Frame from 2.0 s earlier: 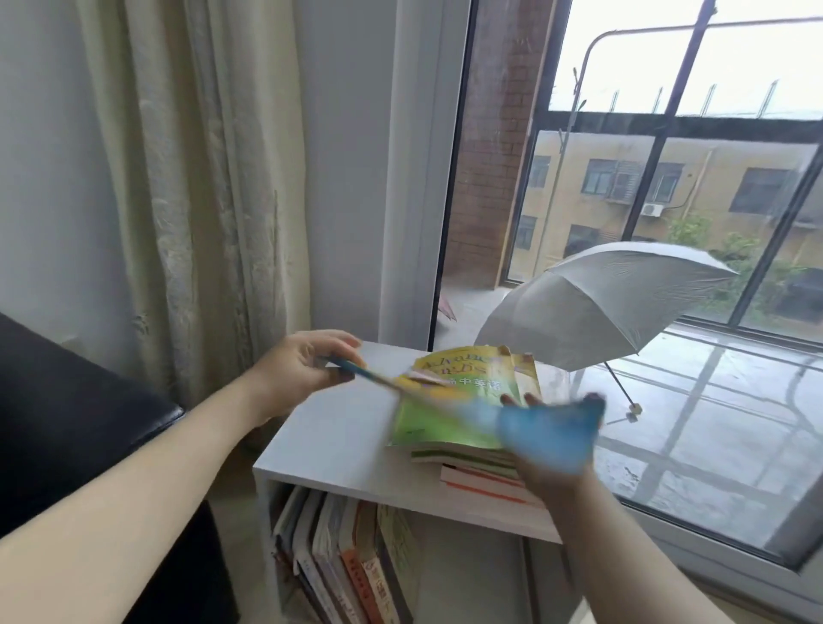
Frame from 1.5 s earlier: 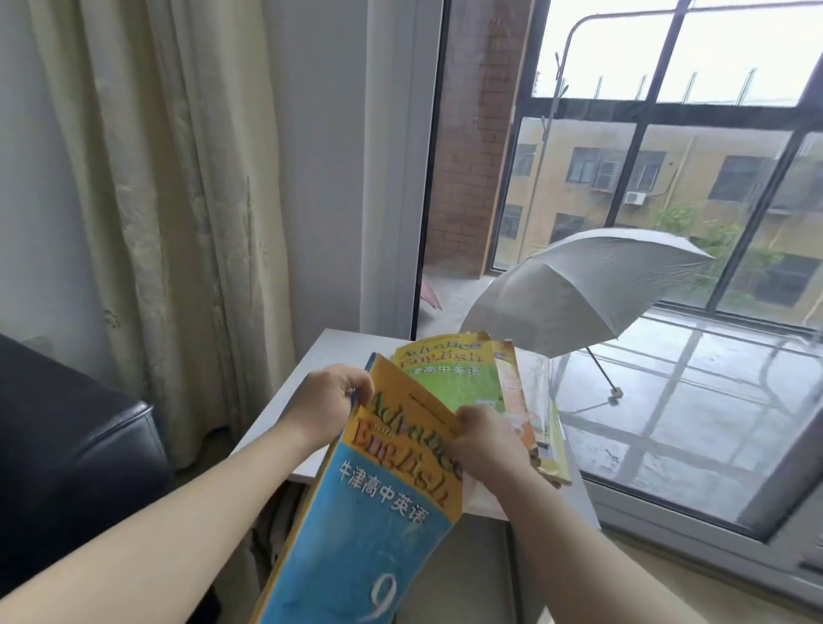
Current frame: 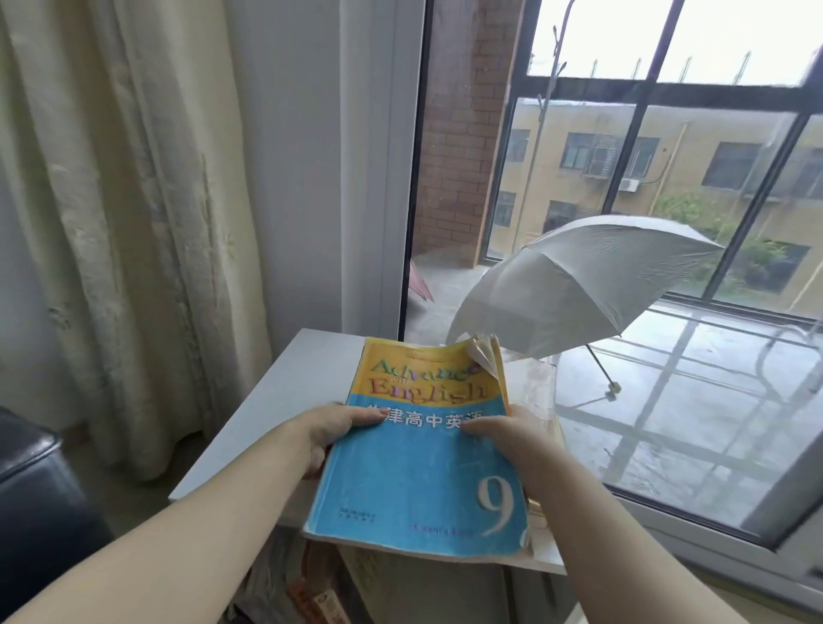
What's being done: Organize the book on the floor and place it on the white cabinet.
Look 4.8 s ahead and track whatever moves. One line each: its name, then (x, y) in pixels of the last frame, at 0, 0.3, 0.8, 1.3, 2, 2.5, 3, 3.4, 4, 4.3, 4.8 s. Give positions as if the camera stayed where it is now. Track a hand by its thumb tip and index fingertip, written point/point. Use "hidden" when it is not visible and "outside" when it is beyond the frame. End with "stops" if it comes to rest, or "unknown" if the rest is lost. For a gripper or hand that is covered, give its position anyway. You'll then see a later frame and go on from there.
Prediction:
blue and yellow English textbook 9: (422, 450) (364, 378) (270, 382) (297, 558) outside (389, 609) (392, 608) (390, 620) (437, 613) stops
thin mustard-yellow textbook: (538, 386) (538, 386) (538, 386) (538, 386) (538, 386) (538, 386) (538, 386) (538, 386) (538, 386) (538, 386) (478, 412)
left hand: (393, 418)/(384, 422) (317, 369)/(288, 353) (232, 364)/(230, 331) (215, 549)/(218, 460) outside (347, 556)/(336, 554) (358, 563)/(337, 584) (347, 584)/(312, 539) (382, 471)/(384, 470) (414, 424)/(415, 426) (420, 423)/(409, 431)
right hand: (455, 421)/(459, 410) (403, 384)/(420, 360) (305, 390)/(322, 353) (342, 567)/(350, 489) outside/(424, 617) (444, 587)/(452, 569) (434, 589)/(434, 596) (419, 599)/(417, 595) (474, 466)/(471, 444) (439, 457)/(463, 416) (444, 490)/(462, 448)

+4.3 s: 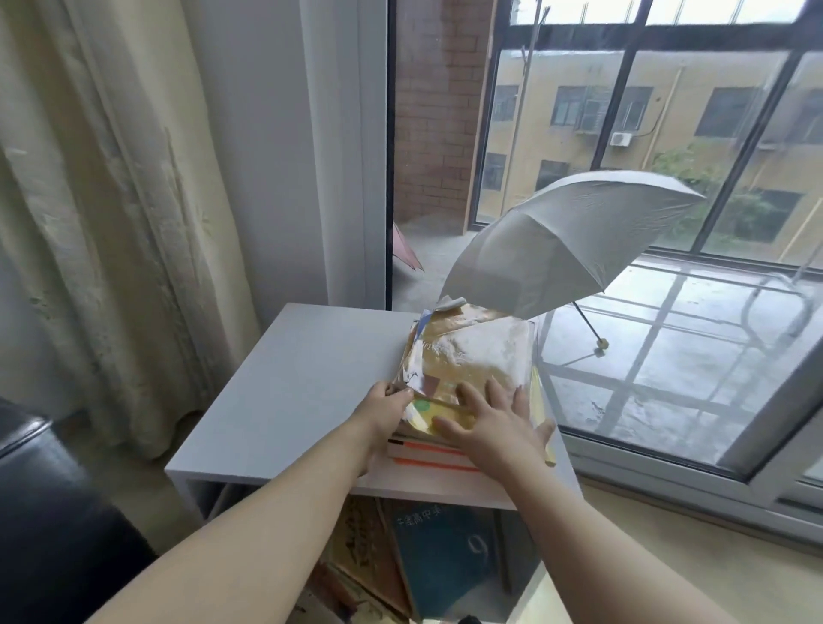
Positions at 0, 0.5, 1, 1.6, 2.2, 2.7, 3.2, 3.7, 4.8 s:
thin mustard-yellow textbook: (473, 354) (458, 366) (427, 359) (306, 405) (252, 429) (269, 437) (294, 393) stops
dark blue and yellow English textbook 10: (431, 414) (431, 414) (431, 414) (431, 414) (431, 414) (431, 414) (480, 392) (464, 360) (320, 431)
thin reddish-brown textbook: hidden hidden hidden hidden hidden hidden hidden (419, 415) (456, 333)
left hand: (409, 387)/(411, 389) (415, 385)/(407, 394) (434, 455)/(414, 376) (303, 381)/(335, 395) (222, 361)/(225, 381) (344, 448)/(335, 398) (342, 511)/(331, 424) (366, 416)/(344, 394) (261, 449)/(256, 436)
right hand: (433, 414)/(456, 378) (438, 442)/(455, 406) (407, 374)/(417, 377) (362, 453)/(344, 425) (390, 400)/(385, 327) (396, 392)/(419, 369) (454, 435)/(447, 433) (482, 367)/(472, 368) (469, 338)/(455, 340)

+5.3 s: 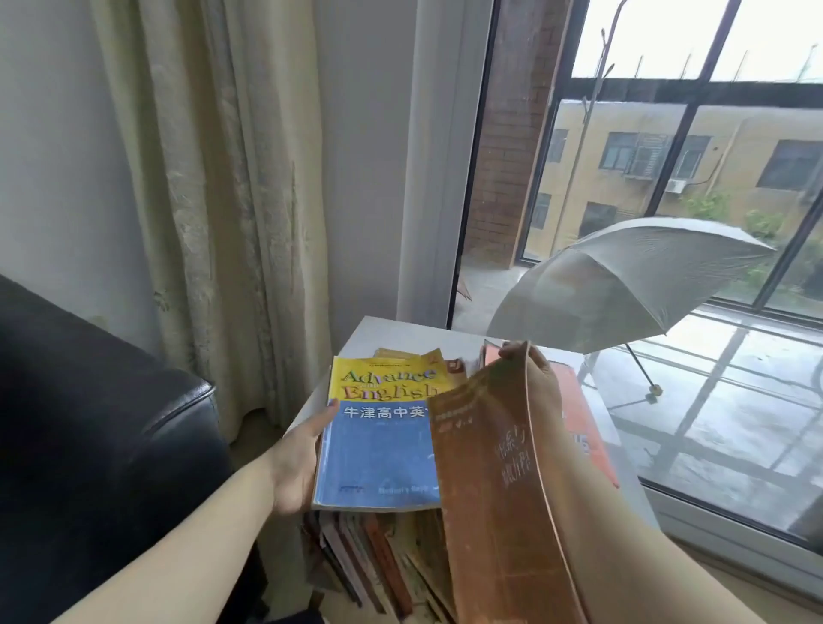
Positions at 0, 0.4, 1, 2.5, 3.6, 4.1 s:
thin mustard-yellow textbook: (431, 363) (431, 363) (431, 363) (389, 319) (411, 368) (412, 413)
dark blue and yellow English textbook 10: (383, 431) (331, 406) (322, 378) (298, 399) (406, 254) (444, 315)
thin reddish-brown textbook: (502, 495) (418, 441) (375, 424) (386, 452) (498, 323) hidden
left hand: (348, 402)/(373, 417) (369, 433)/(364, 428) (309, 421)/(309, 421) (302, 405)/(322, 424) (370, 341)/(348, 324) (354, 396)/(351, 363)
right hand: (497, 354)/(498, 353) (471, 321)/(471, 308) (463, 428)/(462, 404) (407, 386)/(395, 376) (451, 338)/(453, 328) (443, 412)/(449, 386)

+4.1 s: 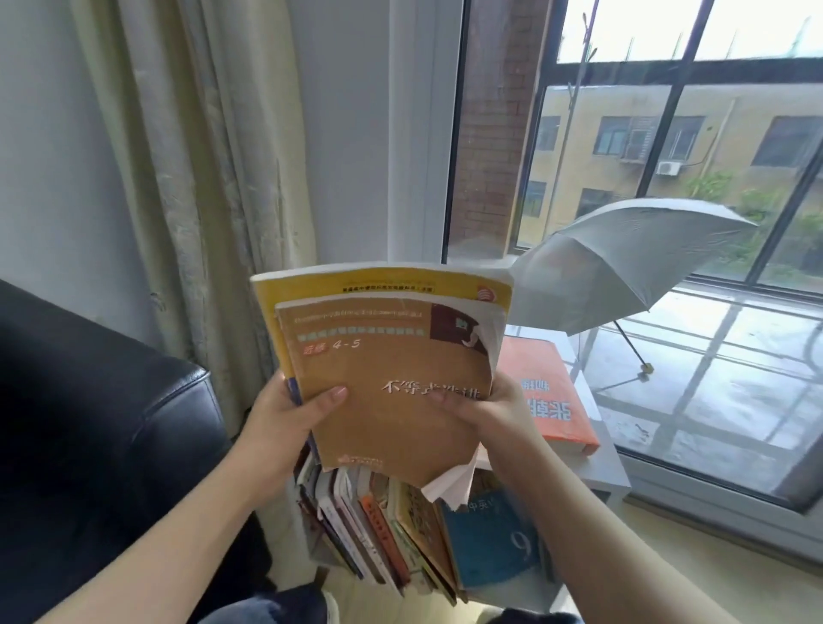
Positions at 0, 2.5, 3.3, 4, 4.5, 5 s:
thin mustard-yellow textbook: (390, 392) (529, 545) (468, 515) (481, 538) (481, 525) (541, 556)
dark blue and yellow English textbook 10: (379, 286) hidden (448, 524) (446, 574) (438, 523) (493, 581)
thick orange physics book: (540, 392) (540, 392) (540, 392) (540, 392) (540, 392) (528, 414)
left hand: (345, 386)/(342, 355) (467, 532)/(469, 543) (465, 563)/(460, 568) outside/(497, 618) (464, 564)/(468, 567) (480, 422)/(459, 410)
right hand: (430, 398)/(435, 373) (539, 525)/(532, 529) (469, 538)/(457, 526) (487, 597)/(476, 567) (484, 549)/(474, 533) (551, 440)/(572, 423)

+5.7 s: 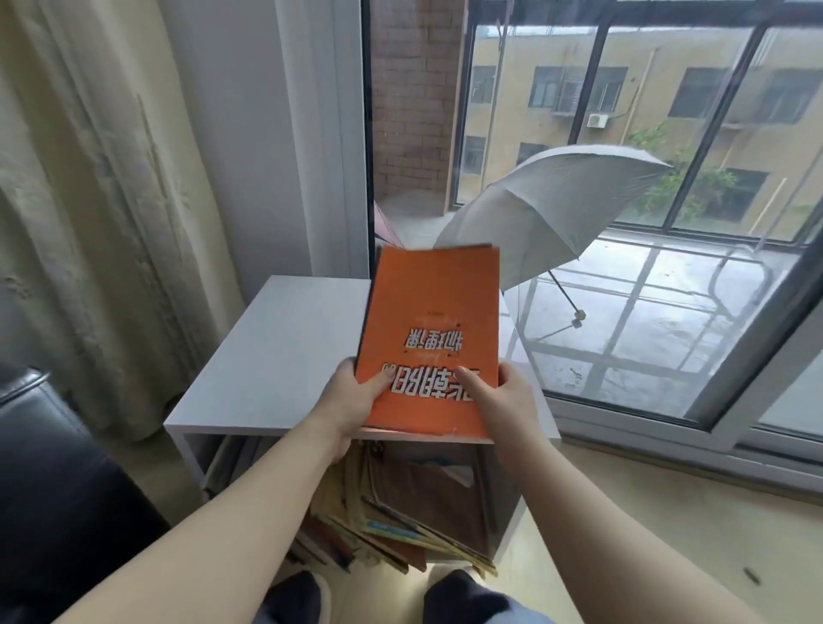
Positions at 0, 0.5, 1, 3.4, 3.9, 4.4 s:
thick orange physics book: (431, 341) (408, 325) (414, 376) (434, 489) (432, 496) (431, 503)
left hand: (394, 359)/(383, 360) (390, 375)/(353, 342) (369, 423)/(356, 384) unknown
right hand: (454, 360)/(467, 359) (421, 361)/(443, 337) (436, 419)/(448, 396) unknown

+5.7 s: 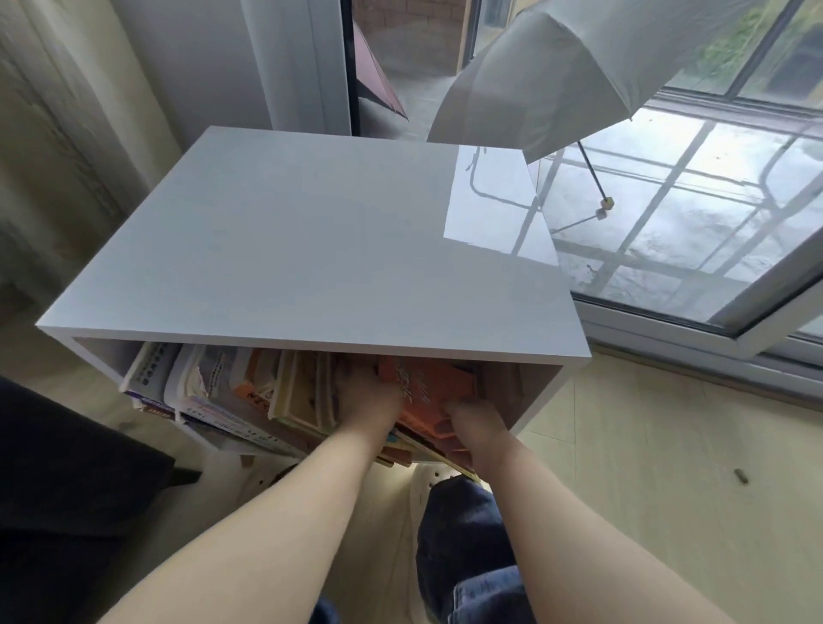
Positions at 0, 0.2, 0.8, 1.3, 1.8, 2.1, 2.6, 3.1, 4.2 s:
thick orange physics book: (431, 399) (422, 398) (425, 415) (357, 518) (370, 330) (357, 313) (353, 324) (320, 313) (325, 201)
left hand: (389, 392)/(391, 376) (389, 380)/(350, 363) (390, 377)/(379, 377) (286, 428)/(253, 401) (345, 296)/(299, 201) (502, 345)/(395, 277) (380, 277)/(368, 280) (186, 236)/(218, 228) (222, 176)/(221, 145)
right hand: (443, 406)/(436, 415) (445, 407)/(437, 416) (431, 410)/(441, 394) (360, 436)/(418, 432) (407, 269)/(402, 307) (471, 280)/(405, 296) (474, 244)/(407, 284) (405, 307)/(410, 288) (363, 223)/(374, 138)

